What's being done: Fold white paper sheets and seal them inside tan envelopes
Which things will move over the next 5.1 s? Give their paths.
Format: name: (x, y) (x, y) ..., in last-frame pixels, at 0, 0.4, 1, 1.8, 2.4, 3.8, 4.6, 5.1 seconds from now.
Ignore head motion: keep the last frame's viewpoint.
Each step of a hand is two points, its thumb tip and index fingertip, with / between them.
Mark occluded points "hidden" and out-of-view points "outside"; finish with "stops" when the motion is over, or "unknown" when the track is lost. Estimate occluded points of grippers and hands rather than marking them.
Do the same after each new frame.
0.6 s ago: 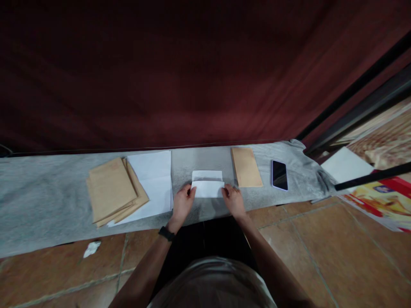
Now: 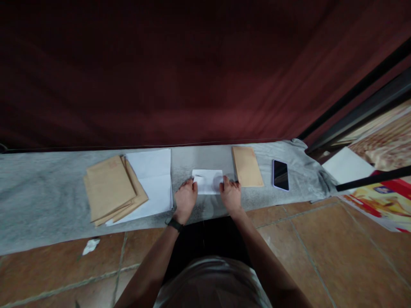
left hand: (195, 184)/(192, 184) (195, 180)/(191, 181) (195, 177)/(192, 178) (214, 189)/(211, 179) (206, 190)/(202, 178) (209, 201)/(209, 188) (209, 205)/(209, 189) (209, 204)/(204, 188)
right hand: (222, 184)/(223, 178) (222, 181)/(223, 174) (207, 197)/(207, 184) (209, 198)/(208, 184) (214, 187)/(217, 176) (212, 187)/(216, 175) (209, 198)/(209, 185) (217, 202)/(220, 189)

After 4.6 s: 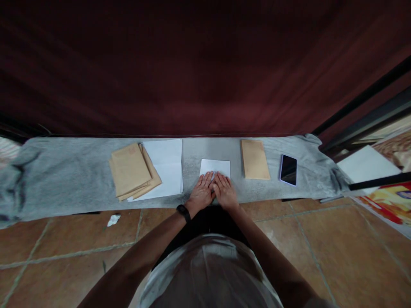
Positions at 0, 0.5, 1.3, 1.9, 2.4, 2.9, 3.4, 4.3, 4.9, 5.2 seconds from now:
white paper sheet: (215, 170) (215, 170) (215, 169) (215, 170) (218, 158) (214, 179) stops
left hand: (216, 192)/(216, 178) (215, 191)/(211, 176) (216, 173)/(216, 163) (212, 168)/(212, 160) (207, 161)/(211, 159) (201, 190)/(210, 182) (213, 190)/(214, 178) (210, 185)/(210, 172) (207, 182)/(203, 171) (209, 187)/(207, 174)
right hand: (216, 185)/(217, 174) (223, 190)/(226, 178) (224, 189)/(227, 178) (225, 164)/(223, 159) (228, 160)/(224, 158) (223, 192)/(220, 185) (217, 188)/(216, 176) (213, 184)/(214, 173) (222, 184)/(225, 172) (222, 184)/(225, 172)

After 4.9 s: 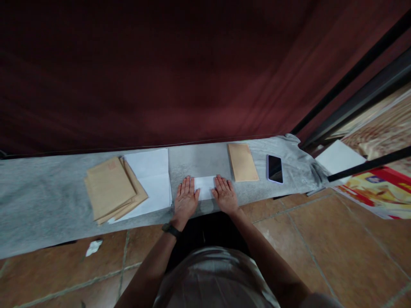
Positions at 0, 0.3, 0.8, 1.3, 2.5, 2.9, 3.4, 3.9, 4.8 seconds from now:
left hand: (197, 191)/(192, 179) (200, 195)/(196, 182) (203, 204)/(196, 190) (200, 204)/(198, 190) (195, 186)/(196, 177) (193, 179)/(195, 179) (192, 197)/(199, 192) (204, 198)/(205, 187) (211, 194)/(213, 183)
right hand: (213, 191)/(215, 178) (213, 191)/(215, 179) (212, 192)/(214, 179) (212, 200)/(213, 187) (215, 188)/(213, 180) (216, 175)/(212, 173) (220, 196)/(214, 192) (209, 198)/(204, 187) (213, 191)/(213, 180)

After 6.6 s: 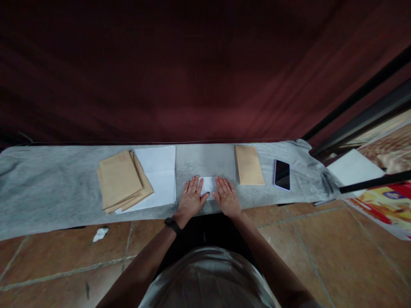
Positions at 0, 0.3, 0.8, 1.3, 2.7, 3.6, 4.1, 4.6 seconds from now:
left hand: (207, 194)/(202, 181) (207, 194)/(202, 180) (222, 194)/(225, 184) (217, 187)/(218, 176) (207, 198)/(205, 184) (206, 198)/(206, 184) (215, 195)/(215, 183) (208, 191)/(202, 178)
right hand: (214, 193)/(216, 180) (219, 205)/(217, 191) (219, 206)/(218, 196) (219, 207)/(216, 195) (216, 201)/(214, 190) (214, 191)/(213, 180) (217, 196)/(214, 184) (214, 196)/(215, 183)

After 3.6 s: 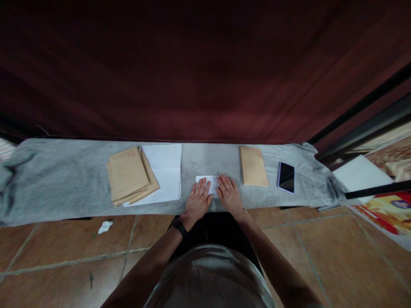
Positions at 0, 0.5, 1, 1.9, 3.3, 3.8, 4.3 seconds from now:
left hand: (210, 196)/(210, 182) (219, 194)/(219, 182) (212, 190)/(207, 176) (215, 207)/(216, 190) (215, 199)/(211, 183) (208, 195)/(203, 180) (201, 191)/(199, 182)
right hand: (218, 190)/(217, 179) (220, 195)/(218, 182) (218, 194)/(219, 182) (217, 193)/(216, 182) (220, 203)/(219, 190) (221, 192)/(220, 182) (213, 201)/(215, 187)

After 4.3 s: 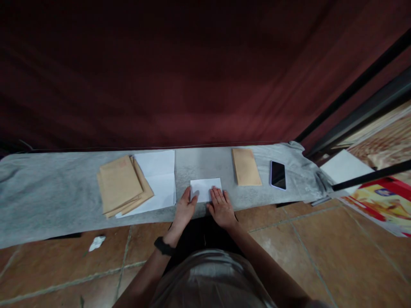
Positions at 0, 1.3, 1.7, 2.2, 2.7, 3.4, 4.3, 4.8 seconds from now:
left hand: (197, 195)/(194, 186) (203, 193)/(195, 180) (194, 191)/(196, 178) (214, 207)/(209, 192) (212, 197)/(211, 186) (208, 194)/(209, 182) stops
right hand: (209, 204)/(210, 190) (216, 191)/(211, 196) (214, 199)/(212, 190) (214, 204)/(211, 191) (217, 203)/(218, 190) (211, 192)/(210, 180) (216, 190)/(216, 179) (210, 194)/(210, 183)

